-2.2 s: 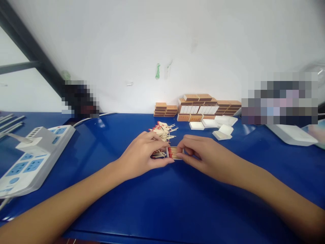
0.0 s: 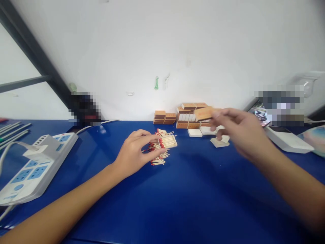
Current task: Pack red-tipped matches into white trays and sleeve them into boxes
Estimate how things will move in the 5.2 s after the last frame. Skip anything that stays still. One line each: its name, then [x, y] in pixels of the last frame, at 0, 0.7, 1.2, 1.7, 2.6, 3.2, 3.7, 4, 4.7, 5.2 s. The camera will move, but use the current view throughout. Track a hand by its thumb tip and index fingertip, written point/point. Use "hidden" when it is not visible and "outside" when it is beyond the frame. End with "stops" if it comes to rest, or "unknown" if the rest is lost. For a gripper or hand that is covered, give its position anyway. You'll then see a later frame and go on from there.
brown matchbox sleeve: [204, 113] [181, 135] [180, 135] [170, 150] [161, 110] [159, 112] stops
left hand: [163, 150]/[161, 139] [162, 147]/[160, 138] [162, 148]/[161, 137] [170, 164]/[165, 146] [170, 113]/[168, 110] [145, 133]/[146, 128] [149, 141]/[150, 136] [152, 145]/[154, 140] stops
right hand: [213, 113]/[214, 119] [188, 135]/[190, 142] [186, 137]/[182, 124] [175, 160]/[170, 135] [188, 144]/[188, 144] [254, 127]/[254, 114] [235, 123]/[233, 119] [223, 117]/[225, 116] [266, 115]/[280, 103] [269, 113]/[283, 105]

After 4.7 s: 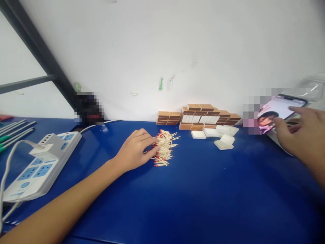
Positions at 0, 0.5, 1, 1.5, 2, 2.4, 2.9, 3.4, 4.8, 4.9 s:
white matchbox tray: [227, 140] [227, 140] [227, 140] [227, 142] [184, 159] [176, 171] [179, 181] [178, 182] [176, 166] [176, 166]
small bunch of red-tipped matches: hidden hidden hidden hidden hidden hidden hidden [160, 142] [178, 158] [176, 165]
left hand: [159, 148]/[160, 144] [159, 147]/[160, 143] [160, 148]/[160, 144] [161, 150]/[161, 146] [174, 170]/[171, 152] [175, 180]/[169, 168] [175, 191]/[172, 176] [174, 193]/[167, 179] [172, 175]/[166, 167] [172, 175]/[165, 168]
right hand: [273, 119]/[289, 107] [276, 118]/[291, 109] [281, 121]/[286, 115] [229, 136]/[232, 140] [202, 152]/[206, 157] [185, 161]/[194, 170] [187, 147]/[186, 148] [162, 144]/[165, 145] [184, 162]/[183, 165] [183, 167]/[180, 170]

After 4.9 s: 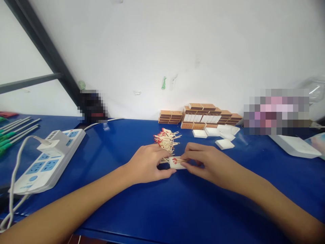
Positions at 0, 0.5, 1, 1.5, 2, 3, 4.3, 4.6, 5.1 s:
small bunch of red-tipped matches: [178, 161] [178, 167] [176, 168] [178, 167] [181, 167] [179, 167] stops
right hand: [184, 163]/[182, 166] [184, 166]/[183, 170] [182, 171]/[176, 174] [181, 169]/[178, 170] [184, 170]/[184, 170] [186, 165]/[185, 169] [189, 165]/[185, 169] [187, 165]/[187, 169] [185, 164]/[185, 169]

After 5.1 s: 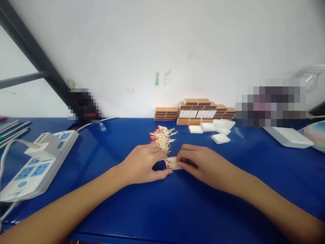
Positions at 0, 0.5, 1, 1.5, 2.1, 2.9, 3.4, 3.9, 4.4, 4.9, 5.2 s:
small bunch of red-tipped matches: [173, 165] [173, 167] [174, 167] [173, 167] [173, 168] [174, 168] [174, 170] [175, 172] [175, 172] [175, 171] [174, 166]
right hand: [180, 161]/[181, 166] [180, 164]/[185, 170] [179, 166]/[184, 171] [179, 163]/[181, 168] [178, 166]/[180, 171] [179, 162]/[179, 166] [178, 165]/[183, 170] [179, 168]/[183, 172] [181, 168]/[182, 169] [182, 167]/[183, 168] [183, 162]/[182, 165]

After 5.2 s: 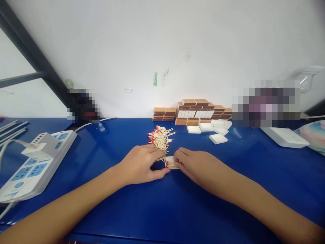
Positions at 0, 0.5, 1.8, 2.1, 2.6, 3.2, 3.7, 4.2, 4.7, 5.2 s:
white matchbox tray: [172, 163] [169, 153] [172, 160] [167, 151] [167, 151] [172, 157] [174, 159] [174, 161] [173, 161] [175, 170]
small bunch of red-tipped matches: [172, 165] [168, 155] [172, 162] [167, 153] [167, 153] hidden hidden hidden hidden hidden
few red-tipped matches: hidden hidden [172, 142] [184, 137] [177, 144] [171, 159] hidden hidden hidden hidden
red-tipped match: hidden hidden hidden hidden hidden hidden hidden [181, 140] [171, 160] hidden
left hand: [167, 168]/[162, 162] [165, 161]/[161, 153] [166, 167]/[163, 159] [162, 158]/[159, 150] [162, 157]/[159, 149] [167, 164]/[165, 154] [169, 167]/[167, 157] [168, 167]/[166, 157] [168, 167]/[166, 158] [168, 178]/[164, 168]
right hand: [181, 162]/[180, 165] [186, 144]/[183, 147] [177, 140]/[179, 143] [188, 135]/[190, 139] [183, 143]/[185, 146] [176, 154]/[177, 158] [185, 140]/[185, 143] [183, 139]/[187, 142] [176, 157]/[177, 163] [175, 129]/[175, 130]

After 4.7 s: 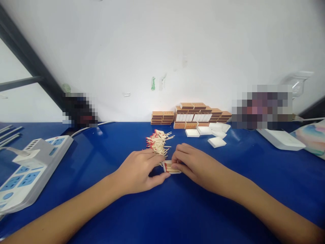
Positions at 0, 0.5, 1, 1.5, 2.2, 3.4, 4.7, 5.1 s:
white matchbox tray: [173, 167] [174, 176] [173, 174] [171, 167] [171, 162] [172, 179] [172, 171] [172, 172]
red-tipped match: hidden [170, 133] [170, 140] [168, 166] hidden hidden hidden hidden
few red-tipped matches: hidden hidden hidden hidden hidden [168, 136] [170, 168] [170, 170]
left hand: [168, 173]/[165, 164] [168, 184]/[163, 174] [167, 184]/[162, 173] [166, 175]/[160, 167] [165, 170]/[160, 161] [166, 187]/[162, 177] [166, 179]/[162, 170] [166, 179]/[160, 172]
right hand: [175, 162]/[176, 168] [174, 133]/[174, 134] [174, 137]/[176, 140] [173, 163]/[176, 168] [178, 144]/[179, 149] [173, 137]/[176, 140] [177, 170]/[184, 176] [174, 170]/[177, 175]

